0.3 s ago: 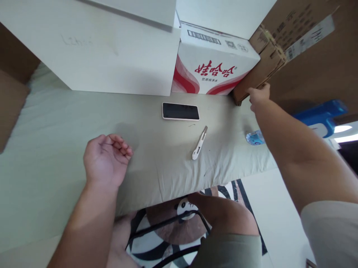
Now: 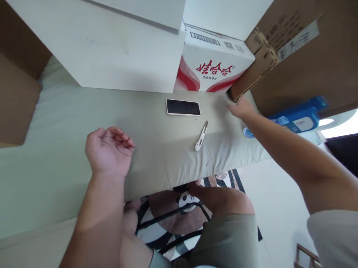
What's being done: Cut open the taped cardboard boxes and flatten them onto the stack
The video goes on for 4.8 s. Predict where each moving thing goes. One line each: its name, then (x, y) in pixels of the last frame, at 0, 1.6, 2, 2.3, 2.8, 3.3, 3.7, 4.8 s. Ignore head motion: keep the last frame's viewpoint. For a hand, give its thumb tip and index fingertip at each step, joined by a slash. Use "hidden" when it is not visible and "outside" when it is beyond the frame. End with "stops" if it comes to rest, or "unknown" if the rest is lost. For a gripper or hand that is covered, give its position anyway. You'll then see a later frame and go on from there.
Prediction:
small taped brown cardboard box: (16, 100) (137, 145) (145, 155) (145, 152) (132, 142) (156, 113) (166, 133) hidden
left hand: (102, 129)/(116, 134) outside (70, 143)/(75, 145) (101, 133)/(93, 124) (65, 136)/(70, 124) (106, 126)/(127, 144) (145, 148)/(139, 160) unknown

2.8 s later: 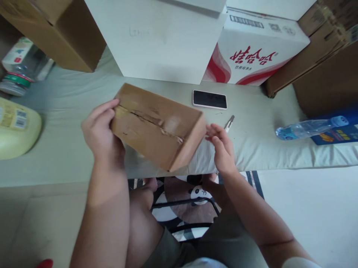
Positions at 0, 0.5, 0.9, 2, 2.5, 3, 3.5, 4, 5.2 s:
small taped brown cardboard box: (158, 127) (182, 101) (189, 121) hidden hidden (178, 143) (203, 161) (202, 160) (199, 161)
white utility knife: (229, 125) (229, 125) (229, 125) (227, 131) (260, 137) (249, 142) (239, 144) (233, 154) (225, 158)
left hand: (114, 112)/(118, 102) (142, 107)/(156, 126) (171, 132)/(164, 143) unknown
right hand: (211, 137)/(204, 127) (214, 150)/(211, 120) (211, 145)/(205, 131) (218, 135)/(222, 129) (256, 139)/(239, 126) (260, 139)/(240, 134) (248, 145)/(222, 140) (220, 152)/(211, 145) (210, 157)/(206, 150)

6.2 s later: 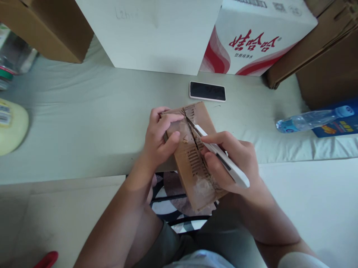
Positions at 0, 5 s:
small taped brown cardboard box: (196, 156) (186, 133)
right hand: (207, 153)/(201, 146) (253, 142)/(244, 156)

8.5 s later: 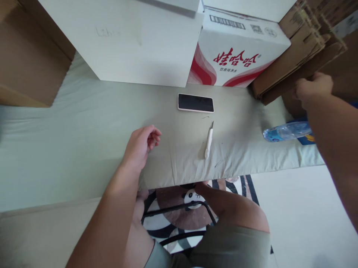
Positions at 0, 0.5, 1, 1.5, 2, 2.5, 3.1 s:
small taped brown cardboard box: (302, 73) (287, 86) (287, 86) (287, 86) hidden hidden hidden
brown cardboard box with tabbed flaps: (29, 60) (29, 60) (29, 60) (29, 60) outside (105, 170) (157, 158)
left hand: (154, 127)/(158, 135) (154, 124)/(158, 132) (100, 125)/(106, 139) (39, 138)/(29, 155) outside (1, 133)/(52, 136) (121, 130)/(128, 130)
right hand: (297, 83)/(299, 80) (315, 72)/(313, 78) outside/(290, 17) outside (64, 109)/(62, 111) (192, 173)/(176, 168) (198, 166)/(197, 149)

